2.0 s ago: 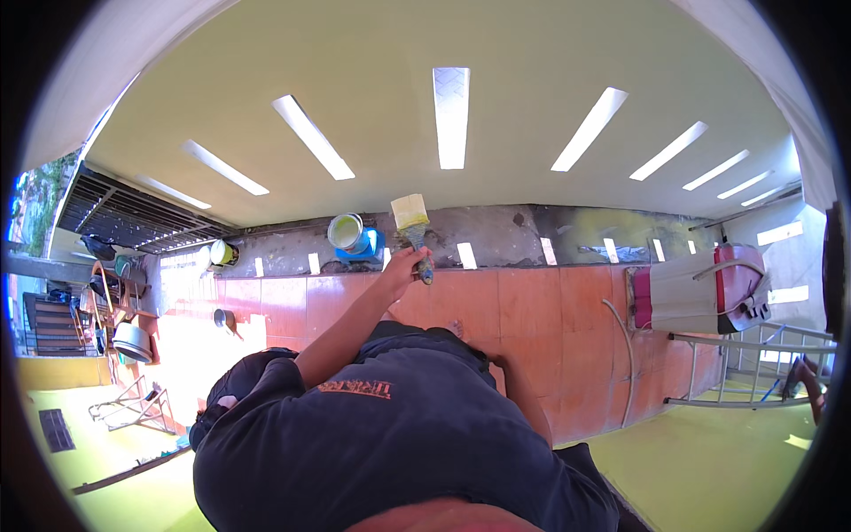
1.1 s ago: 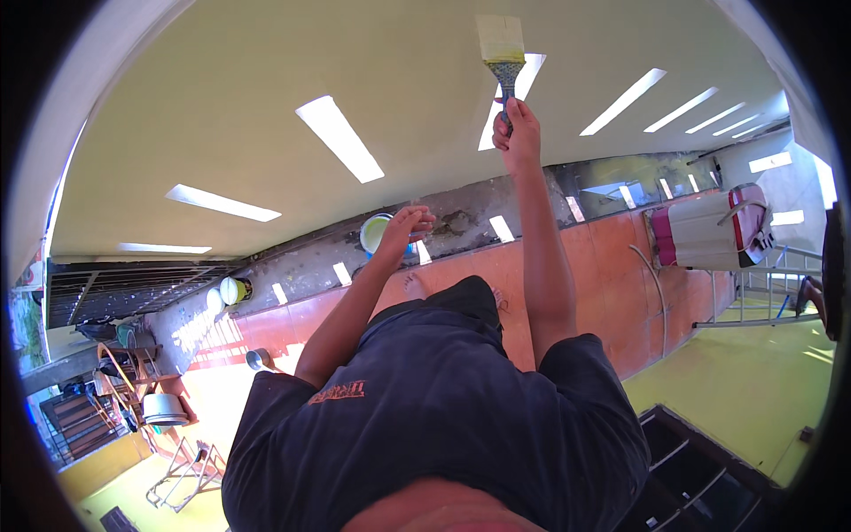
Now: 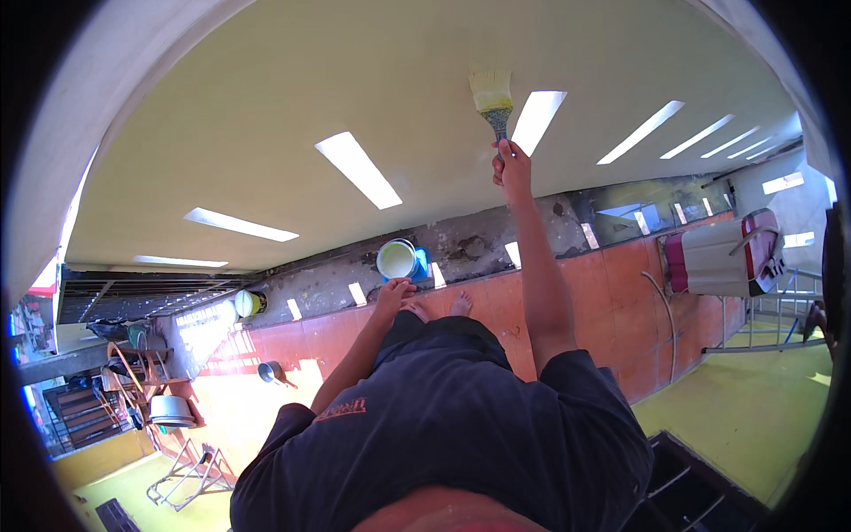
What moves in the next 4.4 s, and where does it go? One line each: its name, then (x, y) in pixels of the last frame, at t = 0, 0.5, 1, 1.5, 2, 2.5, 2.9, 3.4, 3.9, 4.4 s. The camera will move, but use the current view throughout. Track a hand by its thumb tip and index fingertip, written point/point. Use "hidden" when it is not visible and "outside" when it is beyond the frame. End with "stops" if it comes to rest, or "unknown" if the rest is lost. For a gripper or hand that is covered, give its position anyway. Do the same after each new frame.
paintbrush with blue handle: (496, 116) (482, 93) (450, 165) (446, 48) (456, 163) (463, 164) (496, 233) (469, 221) (447, 231) (486, 239)
left hand: (405, 281)/(409, 281) (380, 265)/(386, 264) (344, 266)/(351, 265) (348, 262)/(356, 261) (360, 275)/(375, 276) (123, 463)/outside (165, 425)/(217, 473) (178, 465)/(164, 515) (335, 241)/(341, 236) (349, 358)/(348, 354)
right hand: (502, 141)/(493, 148) (497, 126)/(484, 133) (458, 181)/(451, 188) (465, 95)/(450, 104) (460, 176)/(453, 186) (477, 196)/(465, 200) (499, 261)/(489, 263) (477, 249)/(468, 255) (454, 258)/(444, 260) (494, 264)/(482, 265)

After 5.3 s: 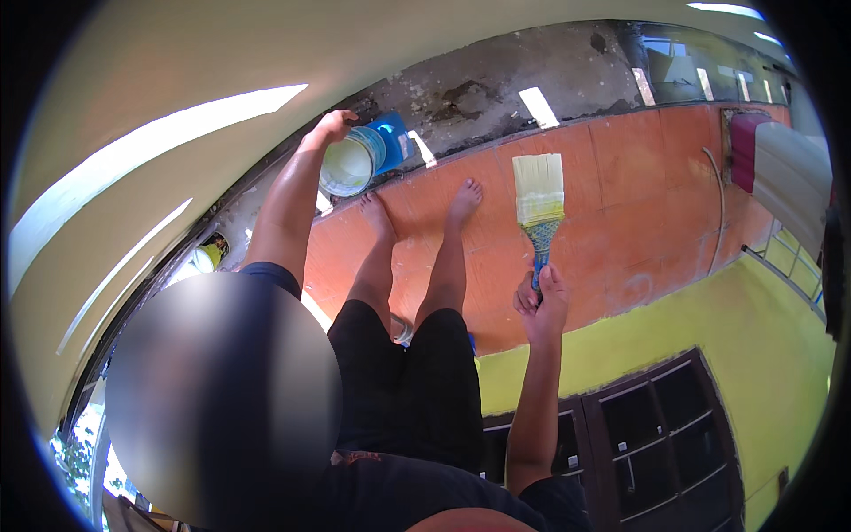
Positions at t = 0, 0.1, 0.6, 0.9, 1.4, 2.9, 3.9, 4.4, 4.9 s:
paintbrush with blue handle: (540, 227) (536, 240) (524, 231) (510, 249) (425, 399) (376, 419) (699, 389) outside hidden
small bucket of pale green paint: (350, 164) (352, 164) (350, 158) (335, 171) (277, 333) (235, 507) (255, 437) (211, 390) (251, 391)
left hand: (342, 132)/(351, 122) (346, 140)/(360, 131) (332, 173)/(332, 165) (335, 182)/(330, 177) (263, 300)/(276, 275) (159, 523)/(240, 502) (159, 366)/(223, 330) (162, 340)/(190, 304) (175, 337)/(203, 311)
right hand: (549, 266)/(530, 262) (542, 276)/(524, 272) (530, 271)/(513, 267) (514, 296)/(503, 290) (472, 439)/(460, 422) (431, 470)/(471, 428) (626, 445)/(622, 401) (612, 8)/(596, 13) unknown

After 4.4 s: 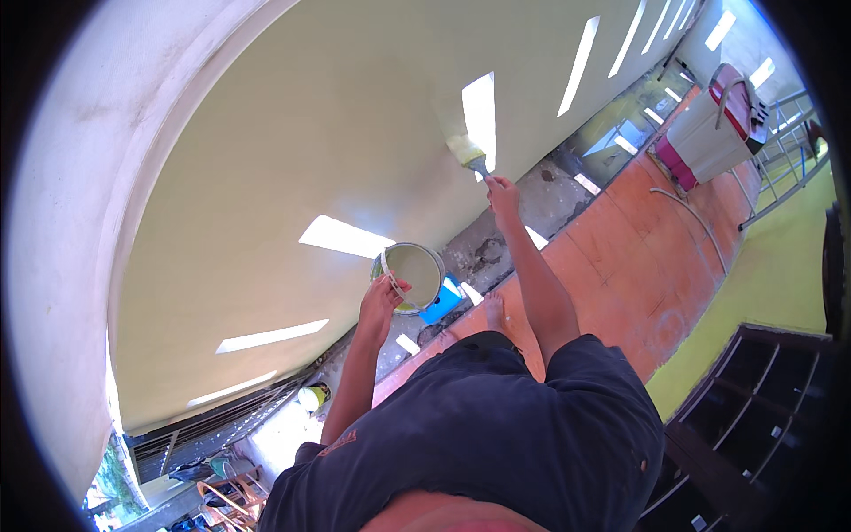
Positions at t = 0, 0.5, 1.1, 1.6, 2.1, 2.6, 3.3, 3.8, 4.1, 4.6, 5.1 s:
paintbrush with blue handle: (475, 162) (468, 66) (466, 125) (478, 165) (459, 81) (476, 166) (457, 152) (448, 33) (459, 143) (480, 188) (479, 127)
small bucket of pale green paint: (408, 278) (420, 281) (436, 272) (435, 281) (432, 280) (431, 281) (405, 289) (384, 300) (388, 305) (396, 312) (412, 299)
left hand: (385, 279)/(396, 274) (388, 281)/(398, 278) (405, 274)/(415, 271) (404, 280)/(413, 278) (405, 280)/(415, 278) (407, 277)/(416, 274) (387, 283)/(397, 282) (370, 293)/(379, 292) (366, 303)/(375, 303) (377, 310)/(387, 310) (391, 302)/(401, 301)
right hand: (486, 178)/(486, 181) (494, 96)/(491, 97) (485, 144)/(483, 147) (489, 176)/(489, 179) (487, 108)/(481, 111) (485, 170)/(484, 174) (471, 168)/(469, 170) (474, 62)/(464, 63) (474, 163)/(470, 163) (488, 196)/(490, 201) (498, 148)/(496, 148)

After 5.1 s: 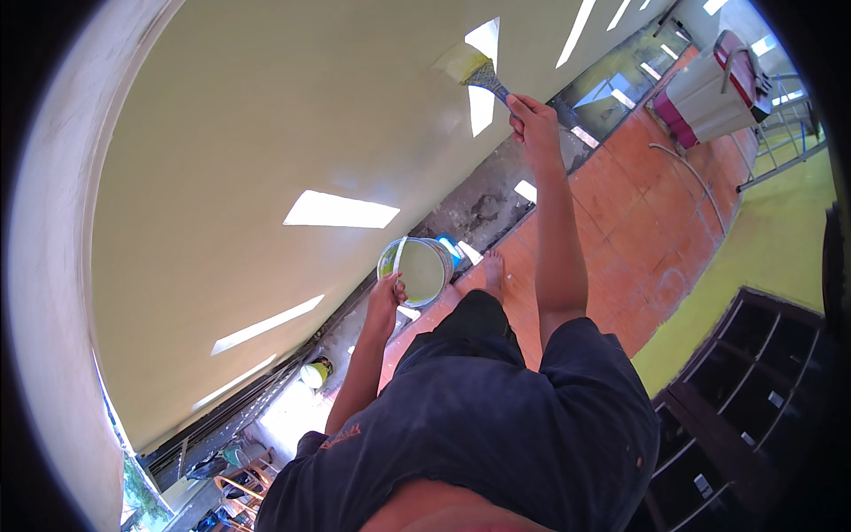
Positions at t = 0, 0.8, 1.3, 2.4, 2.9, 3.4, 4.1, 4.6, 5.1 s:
paintbrush with blue handle: (483, 77) (478, 132) (481, 85) (467, 121) (475, 158) (474, 24) (471, 132) (459, 17) (466, 148)
small bucket of pale green paint: (415, 271) (420, 269) (440, 264) (444, 263) (440, 281) (423, 271) (405, 283) (397, 289) (398, 291)
left hand: (393, 276)/(403, 274) (394, 271)/(404, 271) (413, 267)/(423, 266) (418, 268)/(427, 266) (418, 285)/(426, 284) (407, 270)/(415, 267) (390, 278)/(397, 277) (384, 285)/(391, 283) (382, 291)/(389, 289)
right hand: (507, 101)/(503, 101) (488, 141)/(489, 145) (503, 104)/(498, 105) (482, 136)/(479, 137) (483, 163)/(486, 166) (516, 35)/(507, 45) (486, 145)/(482, 149) (509, 51)/(493, 55) (479, 156)/(476, 162)

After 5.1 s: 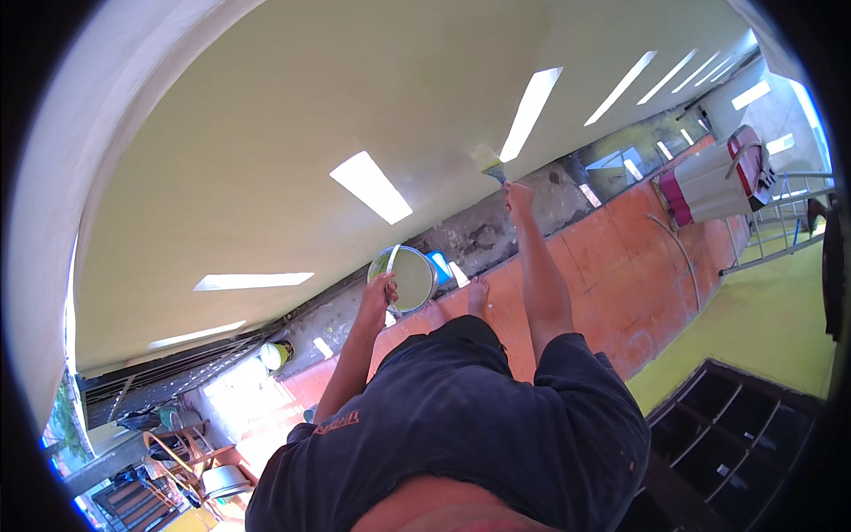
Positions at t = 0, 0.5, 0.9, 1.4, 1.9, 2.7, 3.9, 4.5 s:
paintbrush with blue handle: (495, 170) (553, 20) (491, 153) (436, 216) (357, 237) hidden (406, 235) (462, 77)
small bucket of pale green paint: (403, 278) (393, 290) (383, 277) (347, 273) (337, 287) (341, 293) (358, 268) (361, 267)
left hand: (388, 274)/(394, 275) (383, 278)/(389, 280) (368, 269)/(375, 269) (332, 255)/(344, 250) (299, 249)/(329, 237) (303, 251)/(333, 234) (325, 236)/(350, 223) (331, 244)/(348, 240)
right hand: (504, 180)/(500, 185) (580, 70)/(561, 69) (510, 173)/(502, 177) (480, 227)/(484, 217) (370, 243)/(377, 232) (360, 256)/(351, 235) (436, 226)/(441, 221) (482, 130)/(473, 122)

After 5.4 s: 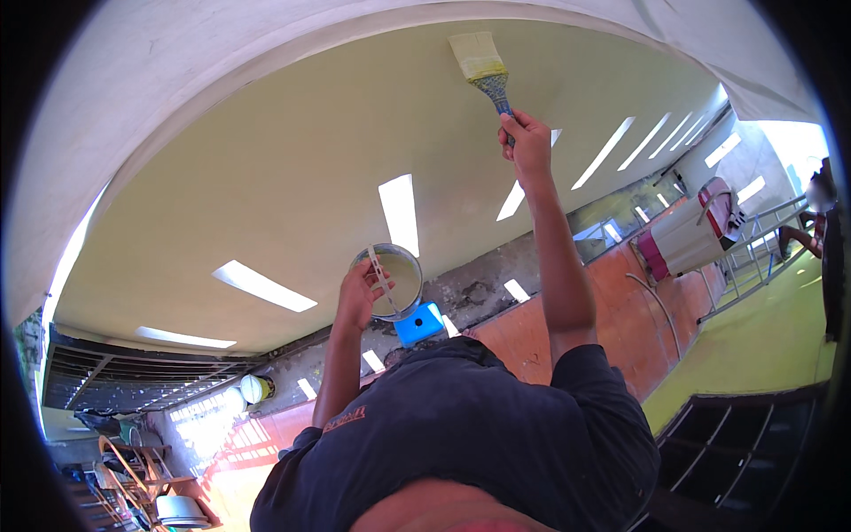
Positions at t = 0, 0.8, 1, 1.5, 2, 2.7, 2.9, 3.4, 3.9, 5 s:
paintbrush with blue handle: (491, 84) (483, 71) (469, 145) (506, 55) (464, 192) (456, 198) (456, 162) (471, 73) (482, 145) (510, 55)
small bucket of pale green paint: (387, 282) (400, 287) (398, 286) (396, 293) (399, 289) (399, 303) (397, 293) stops
left hand: (366, 261)/(377, 260) (382, 265)/(394, 265) (380, 267)/(392, 266) (376, 268)/(389, 267) (379, 268)/(392, 267) (381, 280)/(393, 279) (380, 275)/(392, 275) stops
right hand: (502, 117)/(497, 115) (501, 103)/(495, 101) (478, 172)/(475, 172) (521, 99)/(513, 96) (473, 205)/(470, 209) (465, 214)/(462, 220) (469, 181)/(465, 183) (486, 110)/(481, 106) (497, 168)/(492, 167) (530, 89)/(522, 86)

